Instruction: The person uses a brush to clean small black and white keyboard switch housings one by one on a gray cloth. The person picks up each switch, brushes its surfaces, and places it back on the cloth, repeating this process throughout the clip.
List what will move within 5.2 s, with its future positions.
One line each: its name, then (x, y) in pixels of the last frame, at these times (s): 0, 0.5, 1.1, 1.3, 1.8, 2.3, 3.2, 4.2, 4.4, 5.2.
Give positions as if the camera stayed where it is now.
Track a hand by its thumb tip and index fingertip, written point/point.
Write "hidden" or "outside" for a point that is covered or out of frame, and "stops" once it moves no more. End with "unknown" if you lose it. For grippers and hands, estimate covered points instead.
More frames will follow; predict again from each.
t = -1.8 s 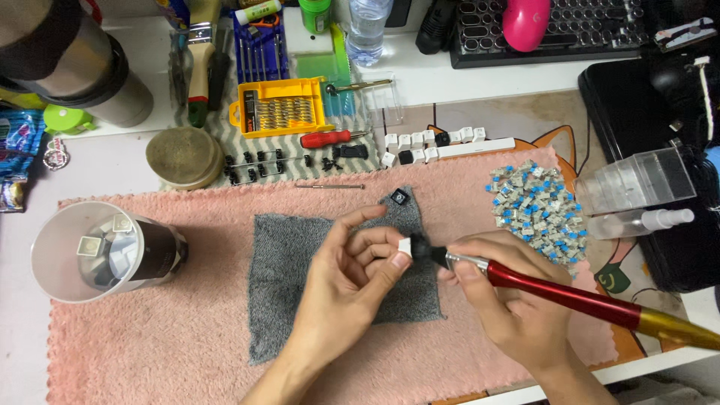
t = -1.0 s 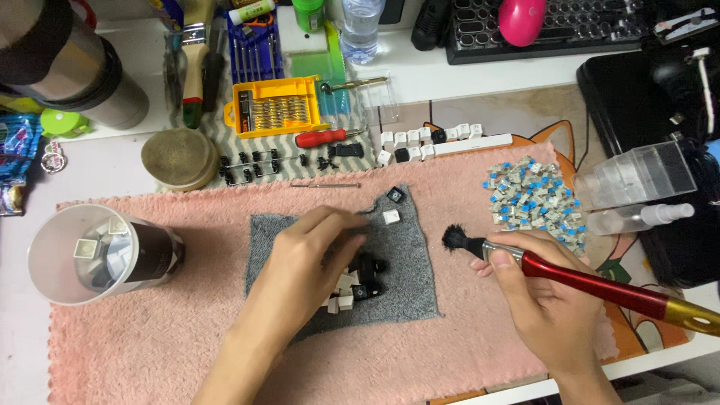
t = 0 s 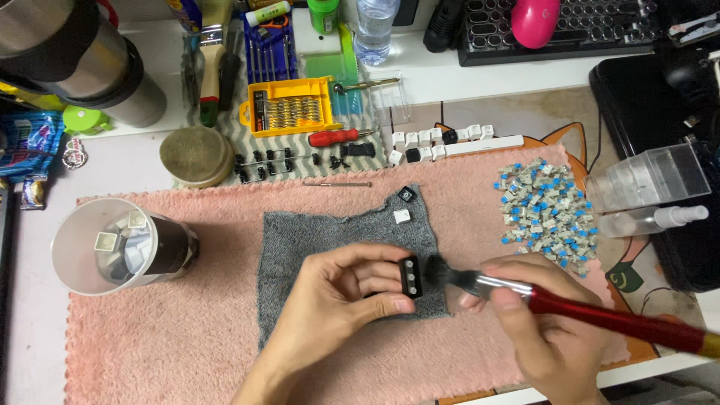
red and gold handled brush: (591, 315) (568, 332) (579, 312) (593, 289) (578, 318) (582, 298) (579, 301) (585, 279) (579, 309) (615, 299)
long black keycap: (411, 277) (408, 267) (415, 265) (408, 264) (410, 272) (408, 281) (410, 281) (399, 262) (397, 266) (409, 235)
left hand: (410, 309)/(409, 258) (410, 292)/(417, 249) (419, 287)/(427, 248) (411, 285)/(420, 243) (420, 308)/(417, 251) (421, 322)/(416, 262) (427, 319)/(419, 263) (418, 293)/(406, 249) (419, 294)/(396, 259) (405, 254)/(393, 215)
right hand: (498, 288)/(487, 274) (458, 305)/(445, 290) (468, 283)/(458, 265) (494, 277)/(479, 262) (473, 287)/(464, 267) (473, 304)/(453, 286) (463, 300)/(445, 285) (481, 271)/(462, 263) (491, 298)/(473, 280) (526, 273)/(513, 266)

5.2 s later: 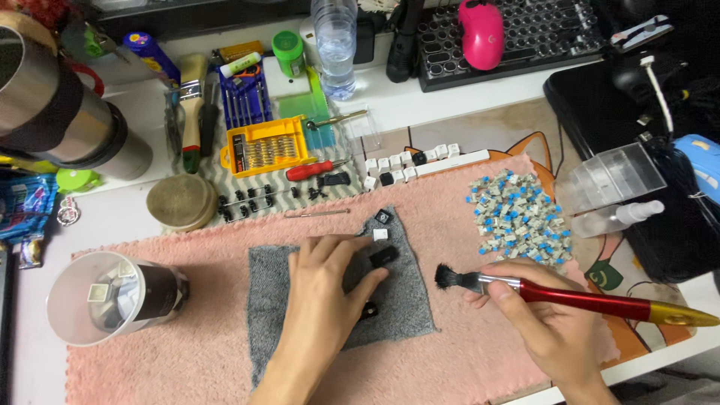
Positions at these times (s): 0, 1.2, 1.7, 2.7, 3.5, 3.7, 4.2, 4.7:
red and gold handled brush: (579, 299) (546, 311) (552, 301) (524, 343) (544, 298) (566, 282) (576, 290) (549, 300)
small black keycap: hidden (379, 288) (406, 289) (392, 273) (388, 271) (395, 271) stops
left hand: (384, 275)/(369, 239) (386, 293)/(383, 279) (400, 301)/(402, 298) (377, 279)/(393, 271) (379, 286)/(378, 272) (390, 284)/(391, 264) (383, 307)/(369, 271) (373, 299)/(360, 286)
right hand: (496, 282)/(485, 276) (460, 299)/(450, 288) (465, 291)/(452, 282) (442, 311)/(433, 291) (455, 287)/(442, 279) (485, 265)/(475, 253) (494, 271)/(486, 260) (466, 285)/(457, 277)

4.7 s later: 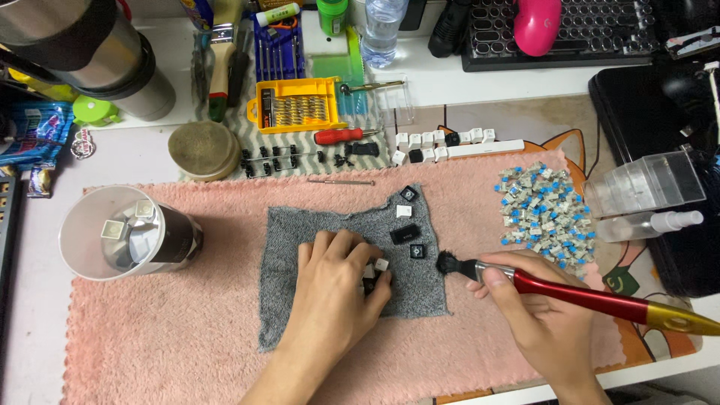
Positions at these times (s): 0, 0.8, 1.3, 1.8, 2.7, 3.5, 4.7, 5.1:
red and gold handled brush: (579, 296) (514, 240) (523, 222) (478, 222) (583, 263) (587, 308) (589, 284) (569, 294)
small white keycap: (381, 264) hidden hidden hidden (379, 266) (397, 271) (407, 266) (406, 263)
left hand: (390, 275)/(377, 261) (415, 265)/(413, 246) (420, 270)/(410, 256) (422, 274)/(414, 257) (391, 282)/(381, 246) (410, 288)/(398, 266) (408, 273)/(415, 255) (407, 271)/(415, 243)
right hand: (492, 271)/(482, 262) (445, 252)/(435, 244) (463, 248)/(450, 241) (434, 244)/(436, 246) (500, 258)/(493, 250) (495, 284)/(485, 272) (500, 269)/(485, 254) (475, 274)/(463, 267)

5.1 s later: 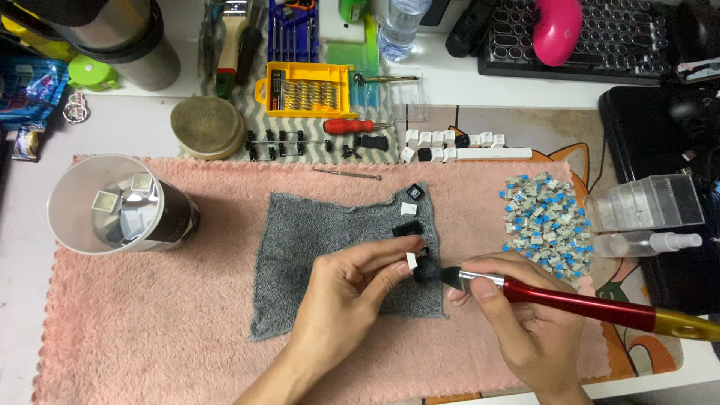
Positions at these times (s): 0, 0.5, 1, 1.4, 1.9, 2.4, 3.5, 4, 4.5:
red and gold handled brush: (574, 304) (578, 310) (578, 310) (575, 320) (540, 358) (601, 328) (562, 358) (552, 360) (551, 361)
small white keycap: (411, 261) (410, 254) (413, 270) (405, 258) (401, 253) hidden (391, 232) stops
small black keycap: hidden hidden hidden hidden hidden hidden (409, 269) (418, 267) (424, 274)
left hand: (411, 269)/(420, 242) (408, 266)/(410, 246) (411, 281)/(419, 247) (401, 271)/(409, 242) (392, 264)/(398, 240) (401, 251)/(407, 234) (417, 286)/(408, 267) (414, 286)/(411, 267) (424, 292)/(408, 246)
right hand: (480, 278)/(468, 269) (480, 281)/(469, 268) (483, 285)/(462, 275) (475, 282)/(461, 271) (457, 297)/(455, 276) (519, 269)/(513, 255) (476, 317)/(469, 294) (476, 307)/(468, 291) (470, 309)/(463, 290)

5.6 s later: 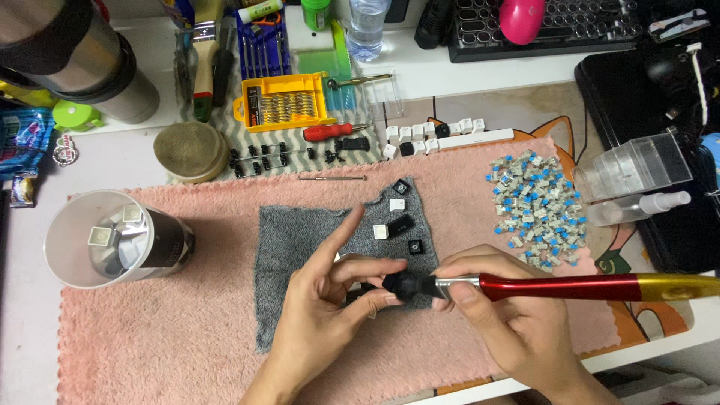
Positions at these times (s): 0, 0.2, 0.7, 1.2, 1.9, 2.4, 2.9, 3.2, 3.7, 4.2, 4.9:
red and gold handled brush: (557, 287) (562, 290) (548, 276) (503, 284) (548, 304) (590, 286) (584, 291) (587, 294) (576, 297) (574, 309) (598, 345)
small black keycap: (394, 283) (390, 286) (395, 288) (399, 280) (402, 272) (391, 259) (396, 255) (405, 247) stops
small black keycap: hidden hidden hidden hidden hidden hidden hidden hidden (373, 280) (391, 293) (415, 266)
left hand: (395, 296)/(359, 206) (393, 305)/(359, 210) (399, 302)/(380, 213) (383, 292)/(429, 228) (416, 294)/(401, 229) (417, 279)/(395, 240) (414, 274)/(407, 229) (427, 265)/(421, 222) (380, 293)/(373, 262) (396, 305)/(399, 286) (423, 283)/(425, 249)
right hand: (461, 287)/(442, 276) (463, 286)/(443, 280) (457, 279)/(440, 275) (418, 292)/(411, 281) (460, 287)/(449, 270) (508, 268)/(493, 255) (503, 271)/(487, 257) (503, 273)/(489, 259) (492, 277)/(478, 263) (491, 289)/(479, 269) (510, 301)/(494, 276)

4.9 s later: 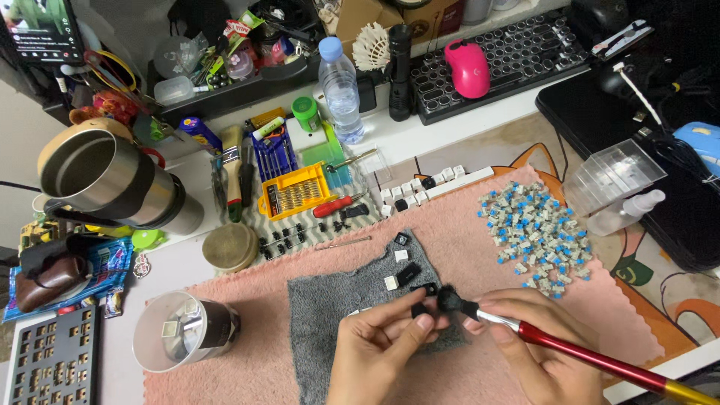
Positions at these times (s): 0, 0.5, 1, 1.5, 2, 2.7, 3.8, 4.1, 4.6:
red and gold handled brush: (585, 356) (563, 357) (553, 331) (546, 314) (546, 323) (566, 317) (541, 326) (550, 374) (567, 326)
small black keycap: (421, 311) (432, 310) (422, 302) (417, 298) (419, 297) (425, 320) (417, 318) (406, 321) (417, 324)
left hand: (430, 324)/(428, 293) (429, 326)/(435, 299) (420, 318)/(415, 297) (411, 315)/(410, 294) (416, 316)/(414, 289) (429, 337)/(386, 261) (425, 334)/(414, 312) (412, 338)/(395, 315) (423, 337)/(412, 306)
right hand: (497, 327)/(483, 307) (478, 328)/(469, 309) (464, 314)/(451, 304) (461, 304)/(447, 294) (459, 308)/(447, 295) (479, 325)/(464, 312) (455, 323)/(442, 311) (454, 341)/(444, 321) (474, 317)/(460, 306)

